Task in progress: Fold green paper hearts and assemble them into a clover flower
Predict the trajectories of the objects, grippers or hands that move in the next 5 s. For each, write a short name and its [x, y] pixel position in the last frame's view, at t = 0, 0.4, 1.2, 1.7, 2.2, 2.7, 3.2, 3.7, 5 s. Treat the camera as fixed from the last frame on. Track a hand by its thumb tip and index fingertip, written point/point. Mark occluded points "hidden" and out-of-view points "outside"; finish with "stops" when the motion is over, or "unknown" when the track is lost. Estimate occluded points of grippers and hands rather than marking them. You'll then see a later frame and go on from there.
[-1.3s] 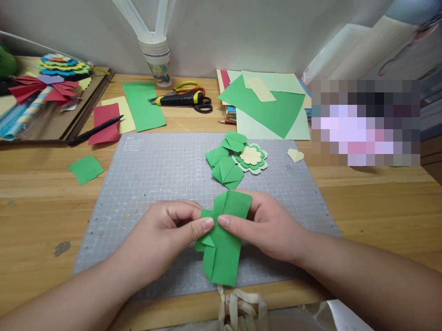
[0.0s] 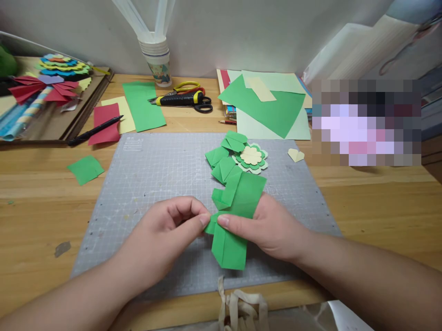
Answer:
partly folded green paper heart: [236, 212] [231, 220] [235, 216] [242, 203] [241, 207] [242, 206] [243, 208] [243, 209] [230, 205]
left hand: [229, 215]/[224, 229] [230, 219]/[223, 230] [232, 214]/[226, 225] [233, 214]/[233, 210] [235, 217]/[230, 213] [235, 216]/[232, 220] [237, 219]/[233, 225] [237, 220]/[229, 231] [231, 219]/[223, 230]
right hand: [231, 219]/[233, 217] [228, 232]/[230, 226] [230, 222]/[232, 220] [237, 204]/[239, 203] [234, 212]/[235, 217] [235, 211]/[236, 217] [234, 215]/[233, 223] [234, 215]/[236, 224] [228, 227]/[239, 232]

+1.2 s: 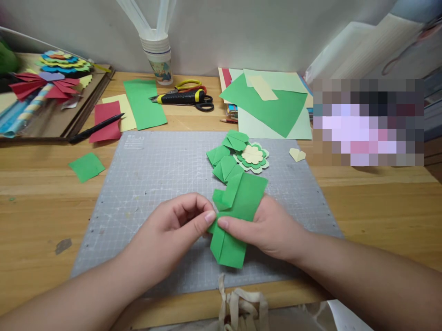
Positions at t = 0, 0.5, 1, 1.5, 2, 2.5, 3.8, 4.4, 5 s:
partly folded green paper heart: [236, 214] [243, 201] [242, 206] [244, 205] [244, 206] [245, 208] [232, 204] [236, 200] [240, 200]
left hand: [234, 213]/[228, 224] [235, 212]/[235, 208] [237, 216]/[232, 211] [237, 214]/[233, 218] [238, 217]/[234, 223] [238, 219]/[231, 229] [232, 218]/[224, 229] [240, 220]/[234, 223] [239, 215]/[233, 218]
right hand: [231, 220]/[233, 218] [238, 202]/[241, 202] [235, 211]/[236, 216] [236, 210]/[238, 215] [236, 213]/[235, 221] [236, 214]/[237, 222] [229, 225]/[241, 231] [235, 207]/[233, 221] [237, 207]/[228, 219]

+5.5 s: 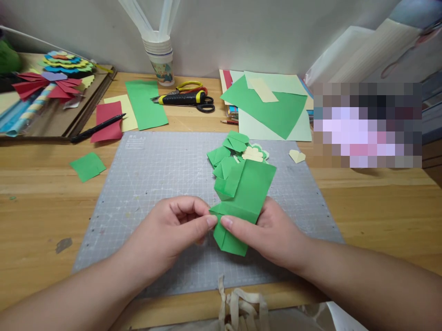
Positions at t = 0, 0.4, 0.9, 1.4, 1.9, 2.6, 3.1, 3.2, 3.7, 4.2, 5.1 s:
partly folded green paper heart: [241, 204] [240, 208] [240, 209] [240, 207] [241, 207] [240, 208] [239, 209] [238, 210] [238, 212] [238, 216] [243, 210]
left hand: [236, 216]/[226, 229] [236, 221]/[225, 231] [227, 216]/[224, 236] [230, 215]/[230, 223] [229, 205]/[228, 220] [230, 209]/[226, 222] [232, 214]/[223, 225] [232, 215]/[223, 225] [230, 220]/[226, 227] [223, 226]/[221, 235] [235, 215]/[232, 216]
right hand: [235, 218]/[236, 226] [232, 225]/[230, 223] [233, 224]/[240, 229] [233, 220]/[241, 229] [234, 217]/[240, 228] [234, 217]/[240, 228] [232, 221]/[245, 230] [232, 222]/[242, 230] [232, 224]/[243, 232] [231, 227]/[243, 235] [236, 220]/[245, 227]

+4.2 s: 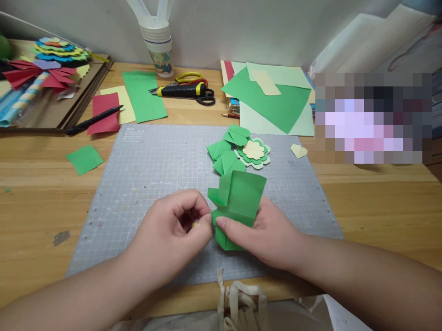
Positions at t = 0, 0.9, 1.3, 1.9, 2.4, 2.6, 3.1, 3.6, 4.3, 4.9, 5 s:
partly folded green paper heart: [238, 210] [243, 204] [241, 204] [237, 206] [234, 211] [232, 214] [231, 230] [235, 221] stops
left hand: [223, 219]/[221, 229] [235, 209]/[232, 210] [236, 210]/[230, 213] [233, 211]/[223, 223] [232, 217]/[218, 237] [228, 216]/[214, 242] [233, 216]/[220, 226] [227, 202]/[227, 210] [232, 208]/[228, 213] [238, 221]/[229, 218] [239, 219]/[229, 216]
right hand: [231, 220]/[242, 228] [235, 213]/[245, 220] [235, 214]/[235, 221] [232, 218]/[231, 225] [232, 226]/[230, 228] [231, 230]/[227, 231] [231, 217]/[236, 219] [231, 209]/[240, 213] [234, 214]/[243, 216] [233, 216]/[248, 221] [233, 214]/[248, 221]

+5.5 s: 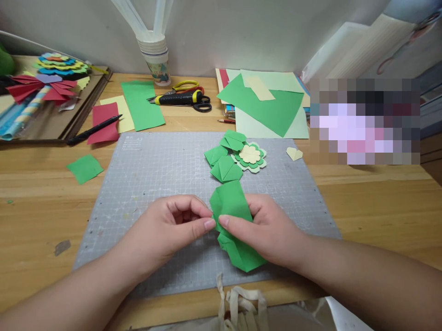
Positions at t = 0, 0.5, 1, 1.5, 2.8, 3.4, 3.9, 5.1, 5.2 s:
partly folded green paper heart: [234, 227] [234, 227] [234, 228] [234, 238] [235, 241] [233, 242] [236, 234] stops
left hand: [236, 221]/[226, 222] [235, 220]/[225, 223] [233, 217]/[224, 224] [234, 219]/[222, 229] [231, 218]/[223, 232] [226, 226]/[219, 237] [228, 210]/[231, 220] [234, 215]/[228, 218] [231, 213]/[228, 215]
right hand: [232, 222]/[247, 229] [232, 225]/[248, 229] [231, 226]/[247, 229] [229, 229]/[244, 235] [229, 227]/[242, 230] [228, 234]/[246, 237] [233, 219]/[246, 227] stops

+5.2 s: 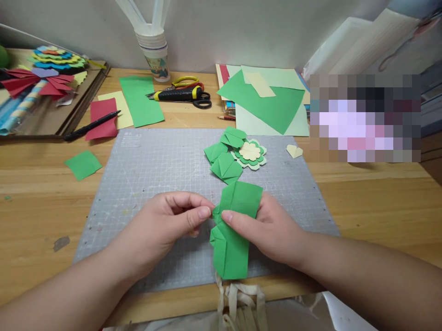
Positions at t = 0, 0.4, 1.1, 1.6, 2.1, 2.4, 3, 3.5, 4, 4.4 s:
partly folded green paper heart: [234, 231] [236, 234] [235, 235] [233, 233] [233, 241] [234, 239] [234, 237] [247, 240] [216, 217] [213, 224]
left hand: [231, 209]/[228, 212] [234, 215]/[228, 219] [234, 212]/[226, 223] [228, 204]/[223, 223] [234, 217]/[224, 230] [232, 219]/[219, 235] [230, 216]/[217, 236] [222, 215]/[226, 210] [216, 210]/[206, 211] [223, 210]/[218, 212]
right hand: [233, 218]/[245, 226] [233, 218]/[248, 227] [234, 219]/[247, 229] [233, 215]/[238, 226] [233, 225]/[239, 234] [231, 232]/[245, 234] [228, 231]/[241, 232] [236, 223]/[243, 239] [247, 184]/[243, 186] [232, 208]/[239, 215]

